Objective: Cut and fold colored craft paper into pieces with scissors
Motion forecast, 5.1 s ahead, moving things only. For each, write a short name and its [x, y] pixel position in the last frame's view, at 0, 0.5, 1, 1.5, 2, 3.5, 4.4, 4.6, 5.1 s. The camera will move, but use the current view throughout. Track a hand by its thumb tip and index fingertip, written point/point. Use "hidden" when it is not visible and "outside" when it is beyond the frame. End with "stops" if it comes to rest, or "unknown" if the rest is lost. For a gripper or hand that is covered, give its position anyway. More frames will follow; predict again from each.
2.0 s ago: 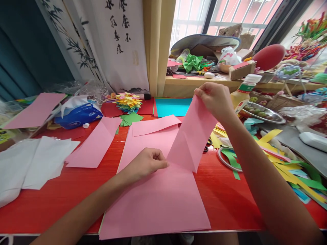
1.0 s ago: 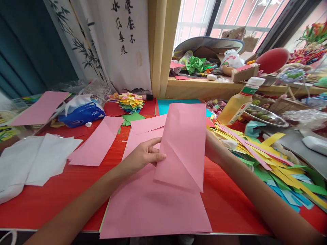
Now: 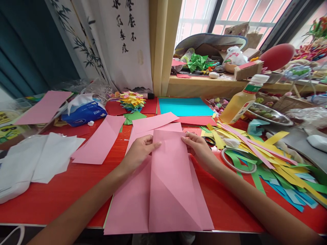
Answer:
folded pink paper sheet: [172, 176] [168, 183] [162, 185] [159, 186] [160, 186] [164, 170] [177, 145] [183, 138] [194, 138]
left hand: [162, 141]/[163, 142] [160, 139]/[160, 144] [156, 135]/[159, 137] [154, 136]/[154, 138] [156, 143]/[156, 145] [159, 141]/[158, 142] [161, 143]/[159, 144] [160, 143]/[159, 144] [154, 142]/[154, 144]
right hand: [181, 137]/[180, 141] [166, 134]/[165, 133] [153, 131]/[155, 134] [154, 131]/[155, 136] [162, 118]/[163, 124] [166, 120]/[169, 124] [191, 102]/[192, 107] [198, 98]/[199, 102] unknown

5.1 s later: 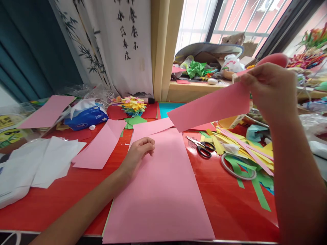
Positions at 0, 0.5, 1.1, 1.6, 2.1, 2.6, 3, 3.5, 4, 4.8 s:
folded pink paper sheet: [194, 144] [213, 146] [151, 185] [157, 186] [163, 180] [173, 170] [172, 168] [164, 173] [163, 179] [171, 176]
left hand: [155, 147]/[155, 149] [161, 124]/[164, 125] [168, 146]/[167, 146] [176, 146]/[174, 149] [177, 147]/[172, 151] [170, 152]/[166, 154] [145, 162]/[139, 166] [137, 152]/[136, 152] [185, 146]/[183, 148] [181, 148]/[179, 151]

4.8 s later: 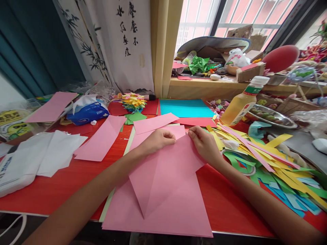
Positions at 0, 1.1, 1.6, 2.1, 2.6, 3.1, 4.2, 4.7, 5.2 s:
folded pink paper sheet: [167, 169] [181, 150] [161, 161] [155, 174] [162, 173] [172, 161] [167, 159] [156, 177] [157, 182]
left hand: [177, 142]/[175, 145] [149, 141]/[144, 143] [146, 120]/[147, 120] [178, 142]/[178, 145] [177, 144]/[175, 146] [171, 142]/[170, 144] [148, 132]/[148, 133] [179, 143]/[178, 146] [176, 145]/[175, 148]
right hand: [191, 132]/[190, 136] [204, 124]/[203, 128] [188, 133]/[188, 138] [180, 141]/[180, 146] [186, 137]/[186, 141] [195, 129]/[194, 133] [191, 131]/[191, 136] [180, 143]/[180, 147] [183, 140]/[183, 145]

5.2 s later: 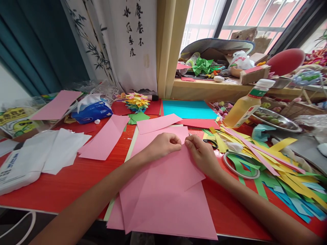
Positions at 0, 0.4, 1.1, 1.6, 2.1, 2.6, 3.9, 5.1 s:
folded pink paper sheet: [161, 182] [169, 172] [183, 154] [190, 147] [163, 172] [161, 179] [169, 171] [189, 148]
left hand: [181, 146]/[180, 149] [177, 145]/[176, 147] [167, 142]/[164, 145] [148, 141]/[145, 141] [178, 139]/[179, 141] [183, 146]/[181, 148] [179, 145]/[177, 147] [168, 140]/[166, 142]
right hand: [187, 141]/[187, 146] [194, 134]/[194, 139] [209, 124]/[207, 128] [214, 123]/[212, 127] [187, 139]/[187, 144] [186, 144]/[186, 151] [195, 136]/[195, 142] [217, 121]/[214, 125]

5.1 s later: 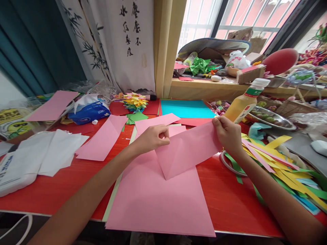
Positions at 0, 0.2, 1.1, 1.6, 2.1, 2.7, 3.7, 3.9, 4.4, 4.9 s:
folded pink paper sheet: [188, 147] [189, 145] [163, 182] [165, 179] [171, 170] [184, 158] [232, 198] [211, 184] [195, 190] [195, 190]
left hand: [166, 140]/[165, 141] [162, 139]/[161, 140] [183, 144]/[182, 143] [181, 144]/[178, 147] [176, 143]/[175, 146] [176, 144]/[176, 144] [194, 148]/[193, 149] [184, 139]/[179, 147] [175, 143]/[176, 146] [175, 141]/[174, 145]
right hand: [215, 120]/[212, 124] [215, 119]/[212, 123] [186, 139]/[186, 145] [187, 139]/[187, 145] [193, 134]/[192, 139] [201, 127]/[203, 135] [190, 136]/[185, 144] [188, 133]/[182, 135] [179, 146]/[177, 148] [180, 146]/[177, 148]

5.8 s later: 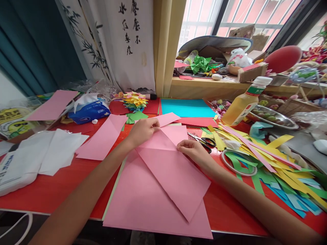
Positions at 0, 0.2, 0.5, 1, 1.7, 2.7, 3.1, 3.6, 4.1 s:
folded pink paper sheet: [174, 169] [167, 161] [158, 150] [147, 140] [182, 190] [183, 187] [173, 168] [153, 145] [131, 106]
left hand: [158, 128]/[158, 131] [152, 123]/[153, 126] [143, 116]/[144, 118] [131, 108]/[134, 109] [173, 135]/[174, 138] [172, 136]/[173, 138] [159, 123]/[160, 126] [136, 111]/[138, 112] [98, 97]/[94, 101]

